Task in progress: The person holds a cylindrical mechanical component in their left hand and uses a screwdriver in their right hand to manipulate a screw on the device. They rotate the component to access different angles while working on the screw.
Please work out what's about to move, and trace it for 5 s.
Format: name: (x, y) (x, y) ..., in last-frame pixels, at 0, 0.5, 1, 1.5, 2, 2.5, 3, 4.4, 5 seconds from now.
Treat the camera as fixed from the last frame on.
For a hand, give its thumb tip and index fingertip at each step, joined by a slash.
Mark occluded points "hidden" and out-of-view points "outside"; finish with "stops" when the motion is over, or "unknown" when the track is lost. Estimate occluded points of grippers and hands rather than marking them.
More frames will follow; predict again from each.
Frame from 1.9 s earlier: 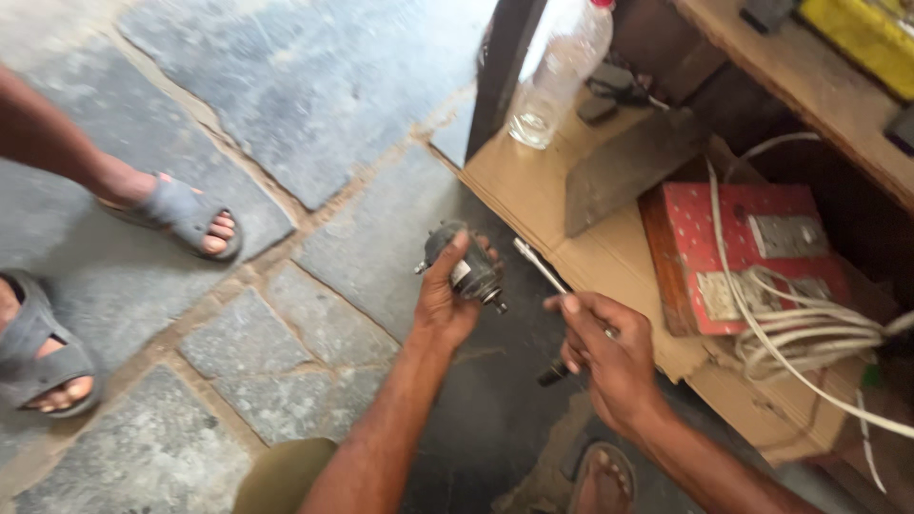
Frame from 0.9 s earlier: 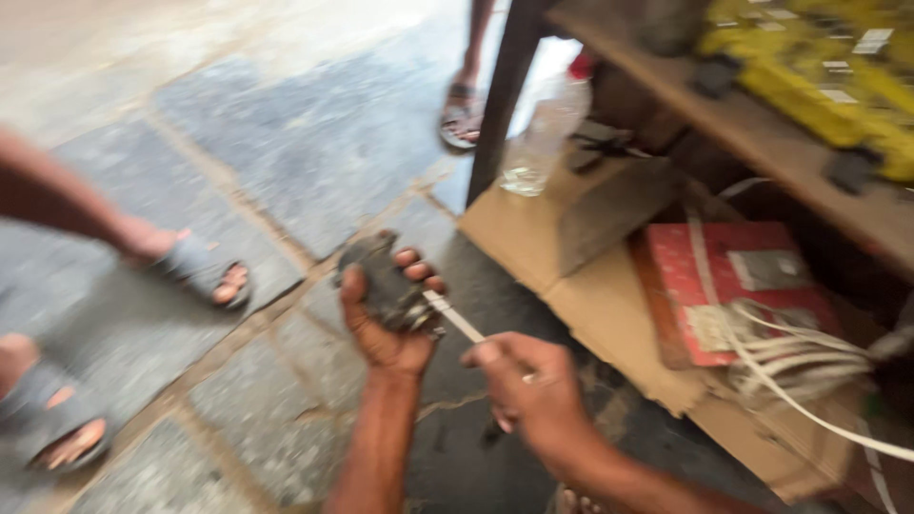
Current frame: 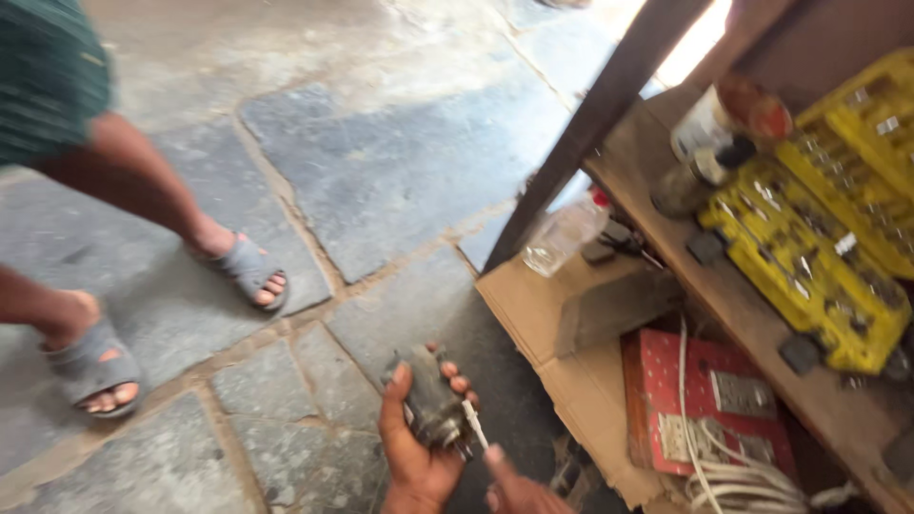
grey cylindrical starter motor: (428, 400) (454, 469) outside hidden hidden hidden hidden hidden hidden
black-handled ratchet with socket extension: (478, 431) outside outside hidden hidden hidden hidden hidden hidden
left hand: (400, 364)/(432, 344) (331, 468)/(372, 462) outside/(325, 473) unknown
right hand: (481, 424)/(490, 409) (395, 488)/(403, 457) unknown

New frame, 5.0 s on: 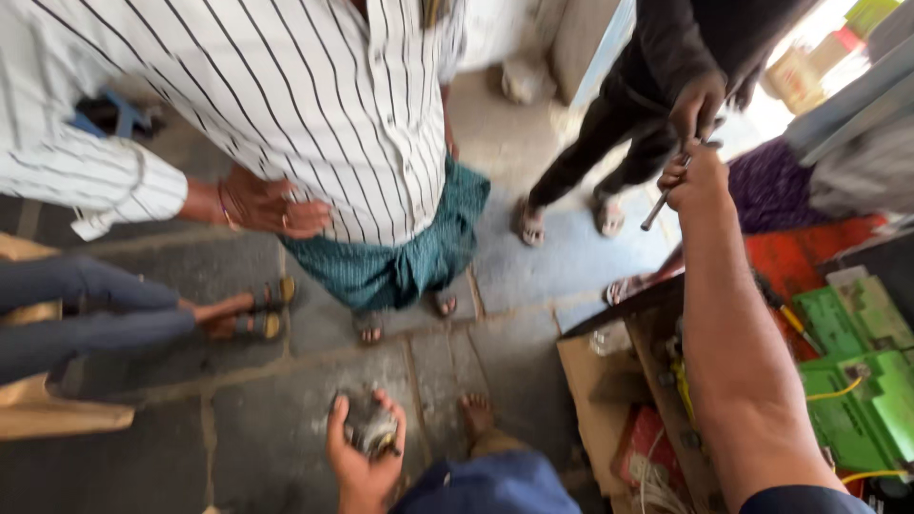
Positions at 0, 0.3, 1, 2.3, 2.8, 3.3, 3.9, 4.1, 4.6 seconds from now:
grey cylindrical starter motor: (368, 425) (397, 402) (425, 449) (455, 383) (470, 377) (468, 384) (509, 418) (514, 429) (513, 427)
long T-handle socket wrench: (671, 188) (687, 252) outside (550, 485) (560, 485) (554, 497) outside outside outside
left hand: (336, 392)/(365, 384) (370, 369)/(385, 367) (416, 406)/(425, 410) (433, 348)/(461, 345) (466, 346)/(474, 339) (463, 342)/(478, 351) (513, 376)/(524, 388) (517, 383)/(534, 398) (522, 387)/(531, 401)
right hand: (691, 106)/(679, 128) (687, 221)/(678, 229) (616, 489)/(594, 500) outside outside outside outside outside outside

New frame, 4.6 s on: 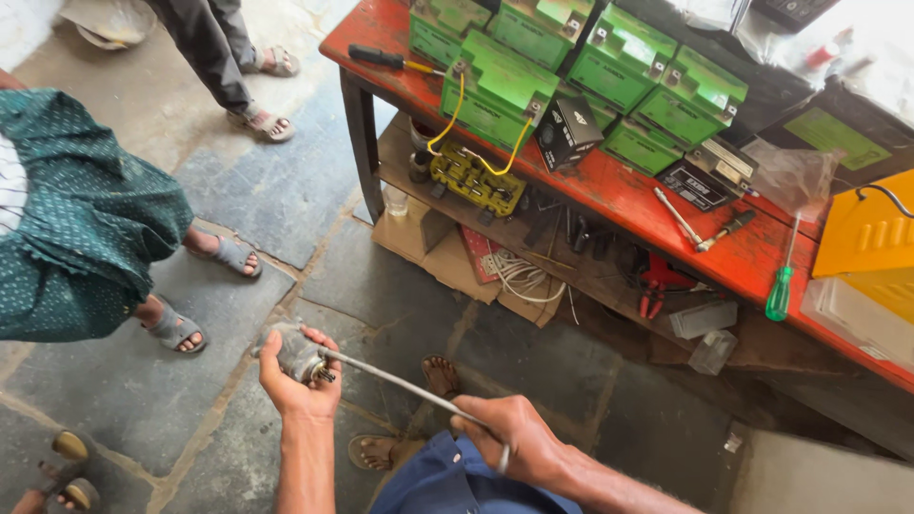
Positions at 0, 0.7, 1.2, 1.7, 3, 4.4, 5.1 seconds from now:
grey cylindrical starter motor: (297, 353) (341, 413) (403, 429) (411, 414) (421, 416) (310, 413) (280, 410)
long T-handle socket wrench: (417, 390) (541, 330) (548, 207) (559, 230) stops
small sliding T-handle socket wrench: hidden hidden hidden hidden (499, 159) (406, 337) (364, 373)
left hand: (269, 318)/(296, 318) (308, 382)/(328, 381) (367, 411)/(389, 402) (382, 397)/(402, 390) (391, 406)/(410, 392) (261, 416)/(294, 387) (226, 424)/(259, 372)
right hand: (457, 428)/(455, 415) (541, 343)/(540, 323) (532, 252)/(531, 210) (480, 178)/(456, 160) (481, 153)/(484, 145) (395, 350)/(385, 338) (369, 390)/(370, 367)

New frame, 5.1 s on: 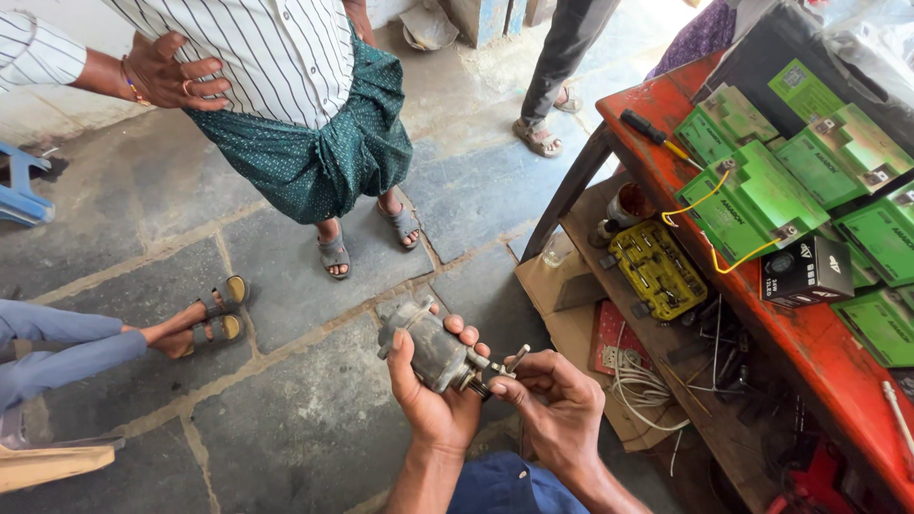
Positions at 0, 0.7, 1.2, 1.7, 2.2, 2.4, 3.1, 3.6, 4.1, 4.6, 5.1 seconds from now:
grey cylindrical starter motor: (433, 350) (461, 354) (508, 366) (580, 370) (586, 381) (582, 367) (546, 346) (529, 339) (532, 338) (490, 348) (440, 346)
black-handled ratchet with socket extension: (900, 417) (900, 417) (900, 417) (900, 417) outside outside (911, 448) (907, 467) (753, 442) (616, 419) (524, 377)
small sliding T-handle socket wrench: (500, 367) (518, 373) (568, 385) (672, 382) (840, 365) stops
left hand: (397, 333)/(433, 312) (424, 333)/(455, 324) (494, 347)/(513, 343) (569, 341)/(585, 349) (576, 349)/(587, 355) (571, 335)/(582, 339) (538, 313)/(553, 319) (521, 299)/(536, 306) (518, 292)/(539, 297) (468, 316)/(485, 317) (416, 332)/(438, 319)
right hand: (497, 383)/(509, 365) (501, 383)/(519, 371) (550, 389)/(566, 391) (664, 391)/(676, 389) (876, 406)/(909, 408) (888, 404)/(906, 405) (881, 386)/(890, 392) (890, 410)/(889, 413) unknown

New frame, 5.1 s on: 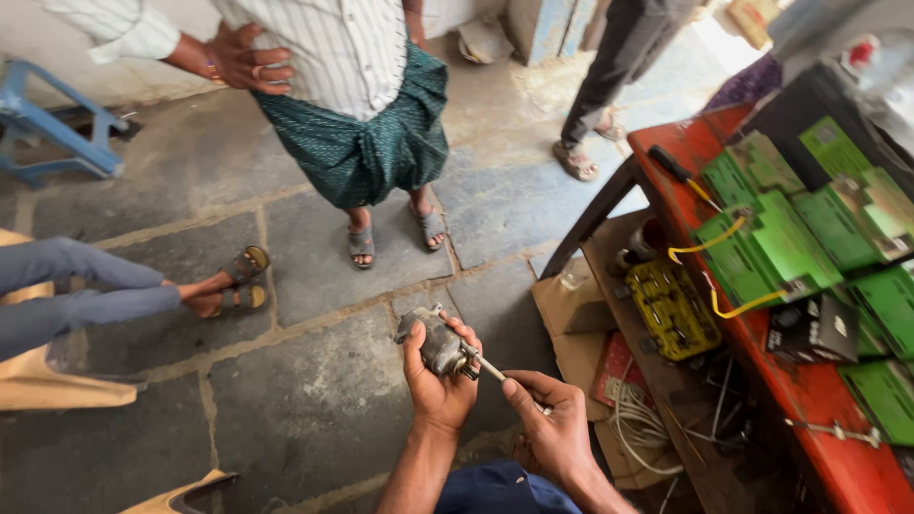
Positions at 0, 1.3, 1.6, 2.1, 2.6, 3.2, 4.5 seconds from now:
grey cylindrical starter motor: (437, 343) (436, 342) (442, 355) (447, 334) (445, 329) (433, 314) (443, 307)
black-handled ratchet with socket extension: (511, 385) (507, 395) (485, 408) (492, 408) (491, 390) (501, 362) (531, 367)
left hand: (417, 325)/(440, 317) (436, 315)/(444, 316) (435, 315)/(447, 326) (441, 299)/(457, 311) (434, 295)/(449, 305) (421, 294)/(437, 285) (437, 289)/(451, 277)
right hand: (508, 387)/(504, 382) (485, 390)/(491, 381) (491, 433)/(462, 404) (513, 438)/(483, 413) (500, 422)/(485, 392) (504, 352)/(489, 368) (517, 349)/(506, 366)

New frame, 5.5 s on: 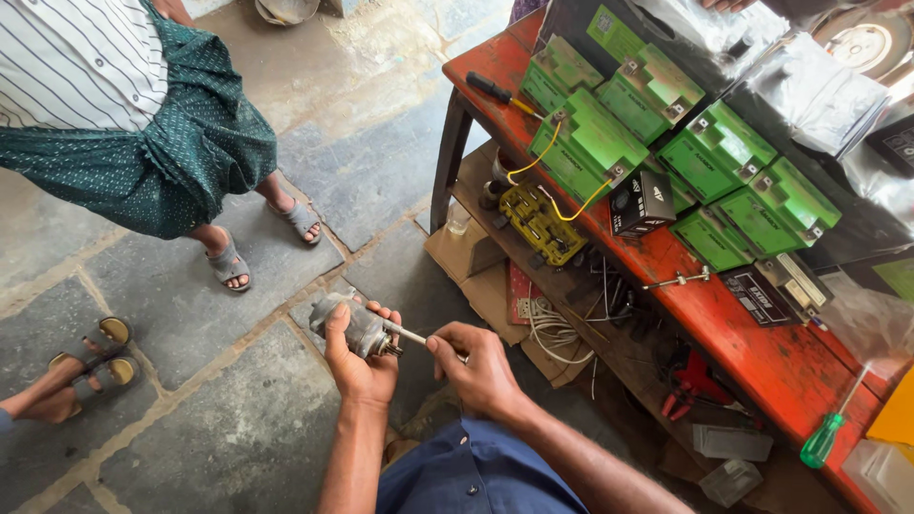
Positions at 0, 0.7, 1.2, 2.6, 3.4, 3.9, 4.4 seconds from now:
grey cylindrical starter motor: (354, 326) (335, 321) (331, 319) (313, 307) (305, 308) (307, 319) (319, 329)
black-handled ratchet with socket extension: (433, 346) (415, 343) (416, 350) (408, 357) (389, 355) (409, 357) (395, 363)
left hand: (339, 307)/(353, 301) (319, 306)/(336, 297) (310, 309)/(332, 289) (267, 294)/(306, 282) (278, 293)/(296, 279) (300, 282)/(307, 290) (286, 307)/(310, 301)
right hand: (431, 342)/(431, 354) (417, 342)/(418, 348) (423, 329)/(407, 364) (412, 367)/(404, 349) (384, 351)/(375, 358) (393, 377)/(368, 350) (388, 364)/(382, 370)

